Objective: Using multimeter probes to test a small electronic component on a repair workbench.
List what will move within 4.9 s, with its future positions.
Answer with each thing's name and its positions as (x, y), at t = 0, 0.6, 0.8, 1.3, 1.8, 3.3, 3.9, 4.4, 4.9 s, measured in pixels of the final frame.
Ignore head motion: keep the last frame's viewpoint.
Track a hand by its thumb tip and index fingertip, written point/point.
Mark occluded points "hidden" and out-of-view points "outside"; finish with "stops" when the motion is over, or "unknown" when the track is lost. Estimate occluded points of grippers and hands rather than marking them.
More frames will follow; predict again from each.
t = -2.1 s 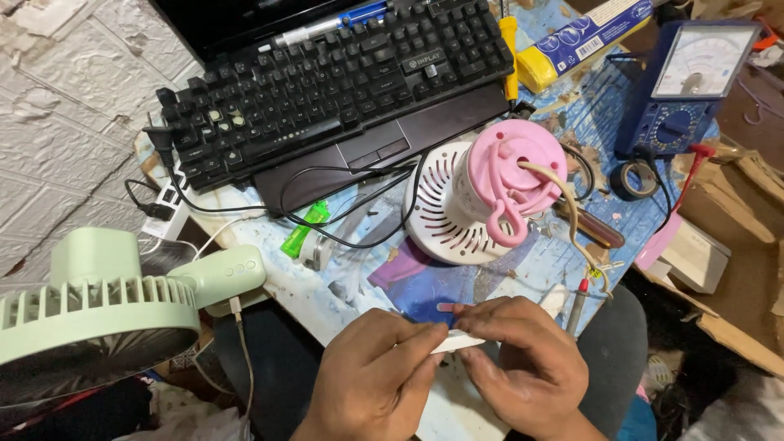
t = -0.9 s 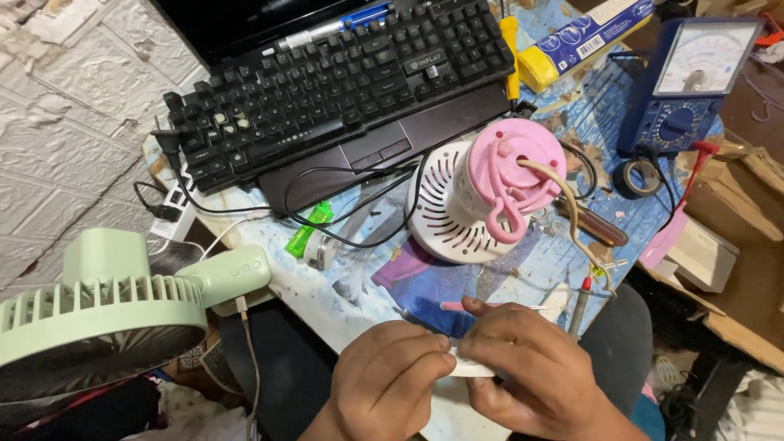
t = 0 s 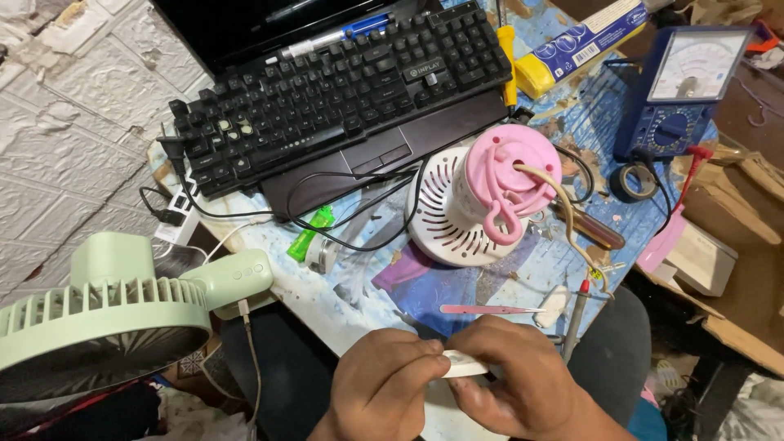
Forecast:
small white inline switch: (462, 364) (458, 349) (454, 346) (446, 334) (447, 328) (458, 340) (469, 320) (469, 323) (463, 322)
left hand: (427, 363)/(443, 361) (432, 358)/(441, 341) (433, 352)/(435, 334) (445, 342)/(445, 321) (450, 337)/(457, 313) (462, 349)/(460, 331) (458, 331)/(459, 303) (457, 328)/(442, 302) (462, 338)/(457, 288)
right hand: (461, 380)/(448, 350) (457, 365)/(456, 329) (470, 352)/(458, 333) (474, 342)/(454, 316) (470, 330)/(465, 305) (481, 343)/(477, 328) (483, 326)/(474, 307) (490, 329)/(478, 317) (481, 341)/(479, 320)

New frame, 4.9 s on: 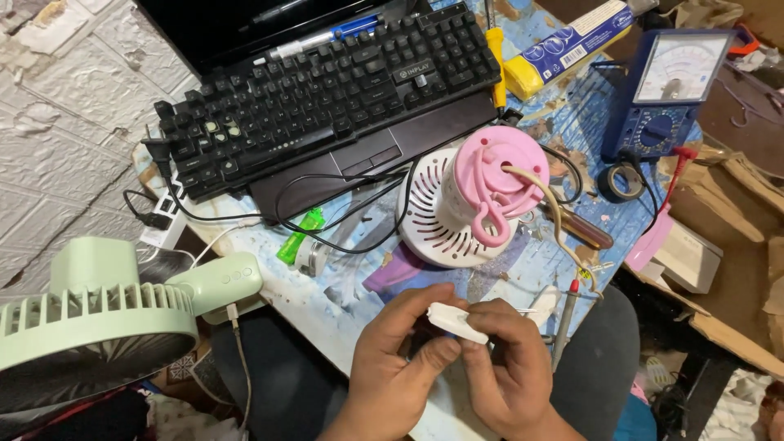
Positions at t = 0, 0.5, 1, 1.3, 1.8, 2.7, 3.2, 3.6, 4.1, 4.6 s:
small white inline switch: (457, 323) (427, 302) (411, 296) (413, 300) (428, 306) (441, 318) (434, 310) (441, 318) (441, 322) (436, 319)
pink tweezers: hidden hidden (475, 308) (555, 403) (505, 322) (540, 347) (557, 305) (549, 321) (540, 323) (542, 332)
left hand: (457, 340)/(451, 290) (425, 314)/(438, 292) (411, 309)/(415, 295) (415, 314)/(416, 302) (428, 322)/(431, 307) (436, 336)/(445, 315) (433, 328)/(433, 302) (434, 336)/(442, 306) (435, 338)/(442, 310) (431, 339)/(446, 311)
right hand: (475, 342)/(474, 321) (444, 346)/(434, 307) (496, 319)/(496, 300) (564, 401)/(548, 379) (530, 345)/(523, 319) (486, 336)/(512, 326) (523, 321)/(536, 313) (497, 317)/(506, 315) (483, 322)/(493, 325) (484, 328)/(492, 326)

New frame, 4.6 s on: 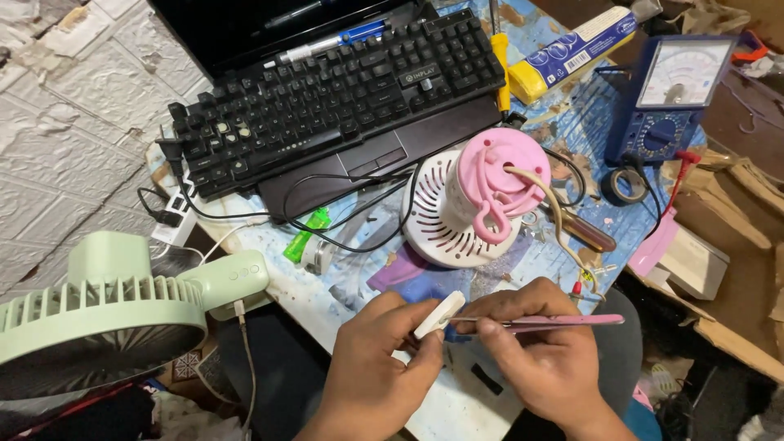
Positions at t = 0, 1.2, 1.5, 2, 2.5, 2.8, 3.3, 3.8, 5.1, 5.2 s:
small white inline switch: (439, 315) (441, 319) (448, 320) (451, 325) (461, 332) (457, 324) (452, 314) (451, 315) (458, 329) (460, 332)
pink tweezers: (541, 321) (543, 366) (542, 410) (554, 395) (601, 383) (568, 412) (473, 358) (565, 354) (478, 310) (470, 295)
left hand: (433, 334)/(449, 307) (438, 334)/(454, 309) (445, 337)/(459, 315) (448, 338)/(459, 317) (461, 350)/(473, 328) (460, 344)/(469, 318) (452, 330)/(468, 306) (449, 330)/(455, 300) (429, 342)/(440, 319) (427, 346)/(439, 328)
right hand: (486, 322)/(494, 320) (479, 352)/(484, 350) (480, 365)/(492, 365) (490, 364)/(494, 357) (521, 369)/(536, 358) (492, 372)/(499, 368) (465, 363)/(482, 371) (494, 334)/(510, 337) (490, 331)/(495, 320) (482, 314)/(486, 294)

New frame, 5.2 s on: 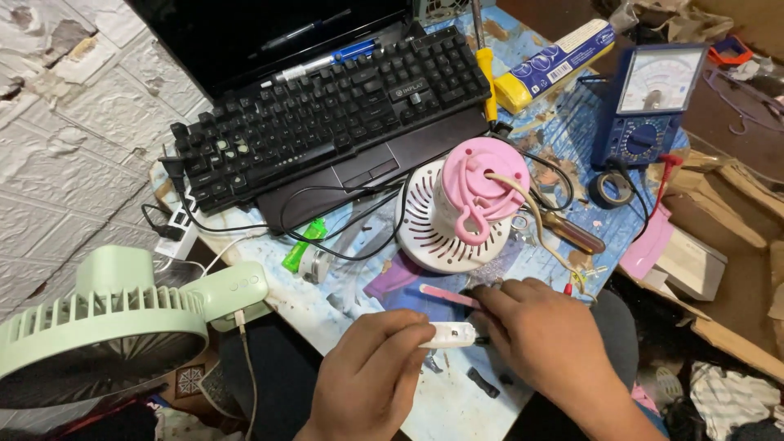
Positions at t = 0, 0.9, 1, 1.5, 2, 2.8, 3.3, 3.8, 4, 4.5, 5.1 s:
small white inline switch: (448, 334) (459, 340) (464, 343) (458, 339) (460, 353) (460, 347) (463, 338) (461, 365) (456, 360) (451, 356) (445, 340)
left hand: (416, 349)/(429, 331) (434, 365)/(436, 348) (439, 397)/(451, 353) (445, 349)/(446, 316) (451, 359)/(451, 338) (458, 348)/(463, 334) (461, 351)/(465, 324) (459, 384)/(437, 379) (458, 376)/(438, 375) (454, 370)/(437, 370) (452, 346)/(460, 354)
right hand: (475, 319)/(479, 299) (500, 305)/(479, 294) (490, 344)/(451, 304) (469, 345)/(453, 320) (479, 359)/(467, 328) (489, 354)/(470, 325) (487, 347)/(477, 316) (478, 365)/(465, 353) (469, 360)/(466, 365) (467, 356)/(462, 356) (605, 355)/(577, 320)

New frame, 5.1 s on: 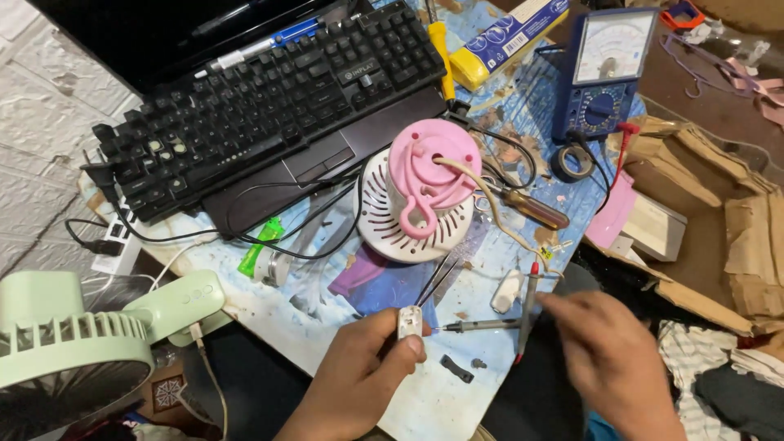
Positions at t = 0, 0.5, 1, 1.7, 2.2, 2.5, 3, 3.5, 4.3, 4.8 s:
small white inline switch: (410, 332) (472, 325) (483, 344) (434, 327) (399, 319) (401, 330) (407, 327) (404, 326) (406, 323) (400, 319)
red-tipped multimeter probe: (528, 306) (538, 320) (613, 384) (503, 414) (472, 392) (445, 399) (465, 402) (462, 412) (468, 417) (474, 403)
black-tipped multimeter probe: (485, 325) (485, 325) (511, 333) (519, 366) (515, 353) (494, 359) (495, 365) (493, 376) stops
left hand: (417, 337)/(427, 343) (467, 340)/(459, 328) (457, 337)/(462, 339) (468, 346)/(458, 339) (403, 333)/(419, 341) (390, 375)/(429, 309) (407, 348)/(430, 301) (403, 346)/(429, 299) (398, 342)/(413, 319) (398, 347)/(393, 335)
right hand: (569, 328)/(541, 296) (539, 326)/(522, 319) (595, 380)/(580, 369) (500, 392)/(502, 371) (482, 382)/(491, 360) (455, 394)/(455, 382) (459, 399)/(453, 352) (461, 411)/(451, 362) (472, 414)/(456, 344) (433, 396)/(431, 366)

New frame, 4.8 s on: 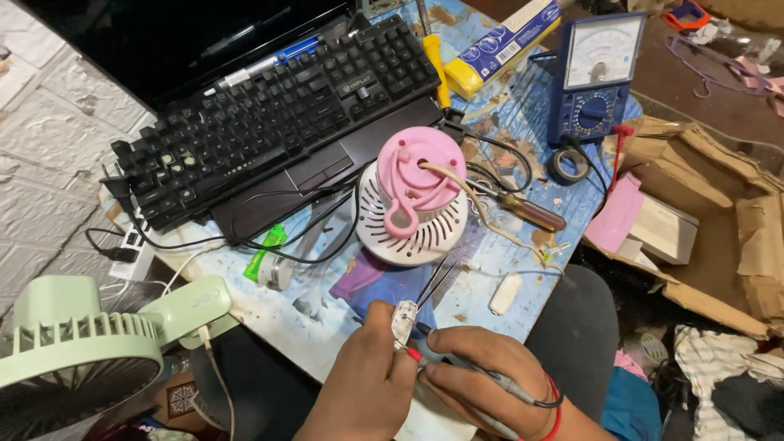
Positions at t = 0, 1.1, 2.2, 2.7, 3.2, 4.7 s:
red-tipped multimeter probe: (459, 394) (473, 386) (470, 388) (471, 389) (472, 391) (456, 387)
black-tipped multimeter probe: (484, 371) (498, 363) (493, 362) (494, 366) (495, 368) (498, 388)
left hand: (401, 351)/(397, 339) (408, 317)/(418, 331) (406, 321)/(416, 335) (409, 327)/(411, 333) (411, 330)/(412, 333) (413, 348)/(405, 338)
right hand: (435, 398)/(431, 368) (434, 389)/(437, 358) (435, 387)/(435, 359) (443, 395)/(441, 362) (440, 393)/(441, 360) (442, 402)/(446, 376)

